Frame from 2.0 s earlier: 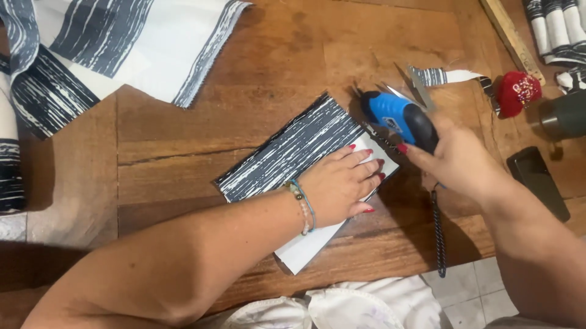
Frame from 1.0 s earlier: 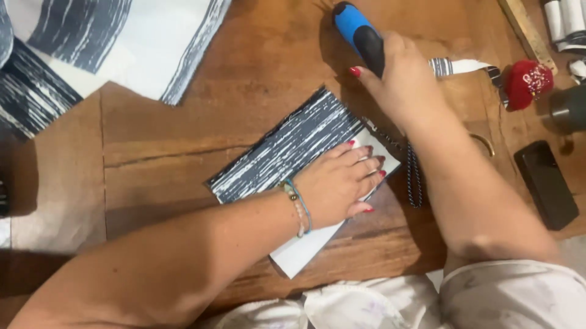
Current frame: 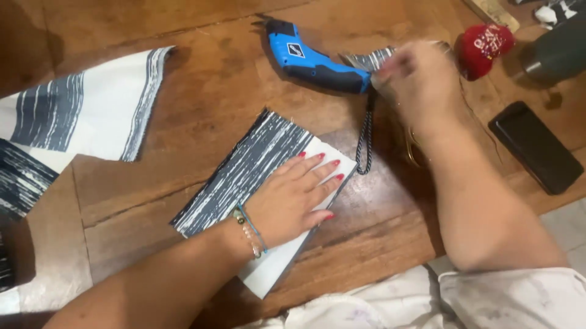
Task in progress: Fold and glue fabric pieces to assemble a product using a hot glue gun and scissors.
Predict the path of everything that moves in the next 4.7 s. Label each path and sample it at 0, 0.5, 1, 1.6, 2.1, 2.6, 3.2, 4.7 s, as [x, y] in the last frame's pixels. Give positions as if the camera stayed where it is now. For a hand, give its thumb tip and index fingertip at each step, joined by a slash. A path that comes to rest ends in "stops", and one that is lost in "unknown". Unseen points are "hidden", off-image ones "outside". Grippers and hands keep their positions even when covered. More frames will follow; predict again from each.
navy and white striped fabric piece: [264, 194] [277, 197] [276, 198] [274, 202] [273, 198] [258, 206] [256, 212] [96, 142]
navy and white striped fabric piece: [73, 114] [73, 114] [73, 114] [73, 114] [73, 114] [73, 114] [78, 109] [284, 172]
thin trimmed fabric strip: [370, 111] [450, 51] hidden hidden hidden hidden hidden hidden
left hand: [332, 213]/[340, 176] [307, 180]/[309, 154] [157, 192]/[162, 192] [206, 207]/[184, 206] [209, 204]/[191, 200] [222, 192]/[207, 167] [150, 150]/[127, 130] [171, 131]/[143, 100]
right hand: [392, 66]/[387, 68] [379, 80]/[376, 70] [361, 95]/[354, 92] [260, 240]/[246, 180] [263, 236]/[245, 176] [271, 201]/[257, 167] [289, 202]/[276, 179] [301, 135]/[299, 104]

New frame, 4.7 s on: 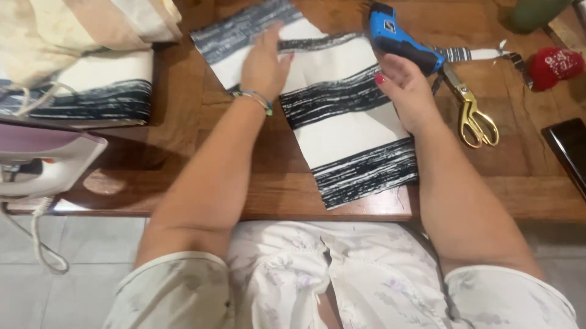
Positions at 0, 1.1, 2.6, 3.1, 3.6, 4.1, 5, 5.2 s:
navy and white striped fabric piece: [240, 44] [257, 38] stops
navy and white striped fabric piece: [350, 119] [343, 122] [332, 101] [322, 107] [320, 103] [310, 107] [306, 112] [304, 111]
left hand: [287, 54]/[280, 24] [326, 195]/[330, 188] [284, 121]/[275, 81] [282, 123]/[273, 79] [281, 121]/[274, 80] [279, 120]/[272, 81] stops
right hand: [382, 74]/[386, 56] [407, 197]/[401, 179] [363, 107]/[379, 87] [365, 109]/[377, 90] [364, 103]/[375, 88] [357, 103]/[372, 95] [355, 105]/[366, 98] [356, 105]/[366, 98]

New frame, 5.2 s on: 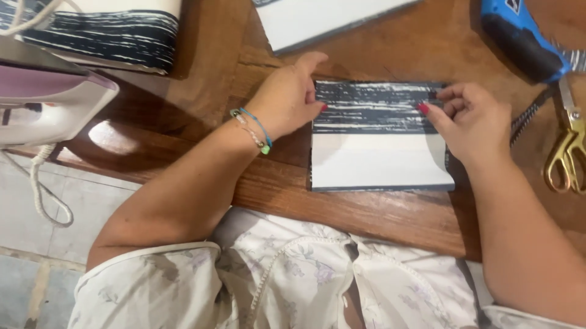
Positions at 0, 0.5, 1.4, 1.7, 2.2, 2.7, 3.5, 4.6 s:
navy and white striped fabric piece: [380, 136] [383, 140] [391, 143] [392, 141] [392, 142] [381, 140] stops
left hand: [320, 108]/[325, 59] [352, 126]/[371, 95] [393, 89]/[390, 84] [396, 86]/[386, 89] [399, 84]/[393, 84] [370, 97]/[373, 80] [371, 102]/[395, 70] [322, 88]/[336, 48]
right hand: [424, 108]/[440, 102] [420, 122]/[432, 117] [357, 239]/[365, 195] [356, 237]/[362, 196] [357, 236]/[360, 196] [441, 102]/[451, 93] [435, 105]/[450, 89] [435, 104]/[449, 85]

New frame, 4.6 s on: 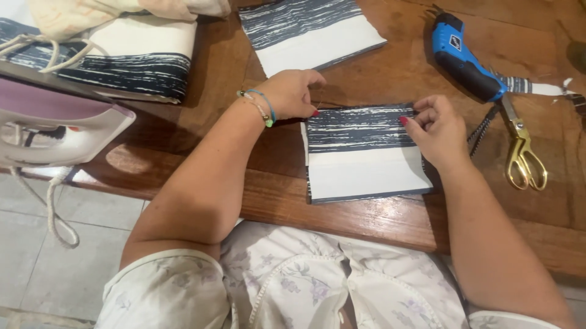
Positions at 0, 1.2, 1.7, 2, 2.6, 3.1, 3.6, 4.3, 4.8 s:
blue and black electric cutter: [463, 58] [463, 58] [463, 58] [463, 58] [463, 58] [453, 53] [540, 187] [497, 225] [500, 221]
left hand: [312, 115]/[321, 82] [320, 106]/[323, 83] [393, 173]/[410, 147] [393, 173]/[410, 148] [392, 176]/[410, 148] [396, 191]/[411, 148] [408, 191]/[414, 141] [411, 194]/[429, 181] [411, 199]/[431, 180]
right hand: [407, 124]/[415, 108] [414, 122]/[425, 112] [363, 243]/[363, 198] [366, 247]/[364, 204] [376, 248]/[373, 207] [444, 78]/[474, 50] [536, 222]/[532, 209] [503, 261]/[512, 230] [512, 260]/[514, 232]

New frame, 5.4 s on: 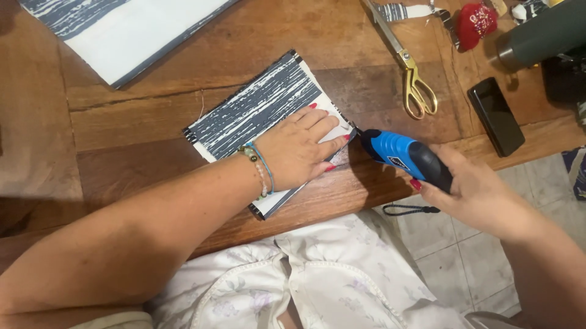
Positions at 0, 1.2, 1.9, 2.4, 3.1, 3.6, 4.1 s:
blue and black electric cutter: [406, 157] [401, 159] [392, 152] [388, 147] [377, 134] [368, 123] [358, 111]
right hand: [421, 190]/[423, 156] [419, 192]/[416, 169] [407, 184]/[410, 154] [404, 179]/[407, 153] [390, 168]/[400, 139] [384, 155]/[392, 134] [374, 142]/[381, 113]

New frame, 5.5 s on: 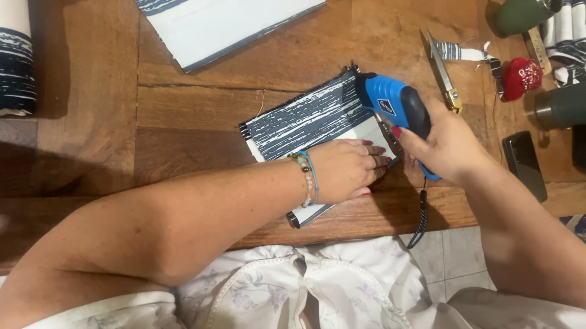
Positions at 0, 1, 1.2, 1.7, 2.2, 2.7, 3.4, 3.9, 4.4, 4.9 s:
blue and black electric cutter: [396, 105] outside outside [554, 102] [522, 110] [510, 111] [478, 164] [446, 188] [439, 182] [435, 178]
navy and white striped fabric piece: [319, 144] [388, 177] [388, 177] [374, 139] [378, 155] [372, 167] [353, 163] [340, 154] [334, 151] [330, 151]
left hand: [371, 192]/[382, 173] [492, 93]/[476, 71] [454, 58]/[450, 52] [369, 125]/[336, 93] [331, 149]/[335, 107] [331, 163]/[350, 122] [357, 160]/[351, 106] [355, 169]/[348, 106] [357, 181]/[354, 110] [356, 180]/[354, 111]
right hand: [399, 131]/[411, 102] outside outside [572, 95]/[580, 84] [549, 92]/[563, 81] [537, 85]/[548, 80] [478, 191]/[480, 170] [458, 220]/[457, 192] [446, 215]/[453, 187] [443, 212]/[450, 183]

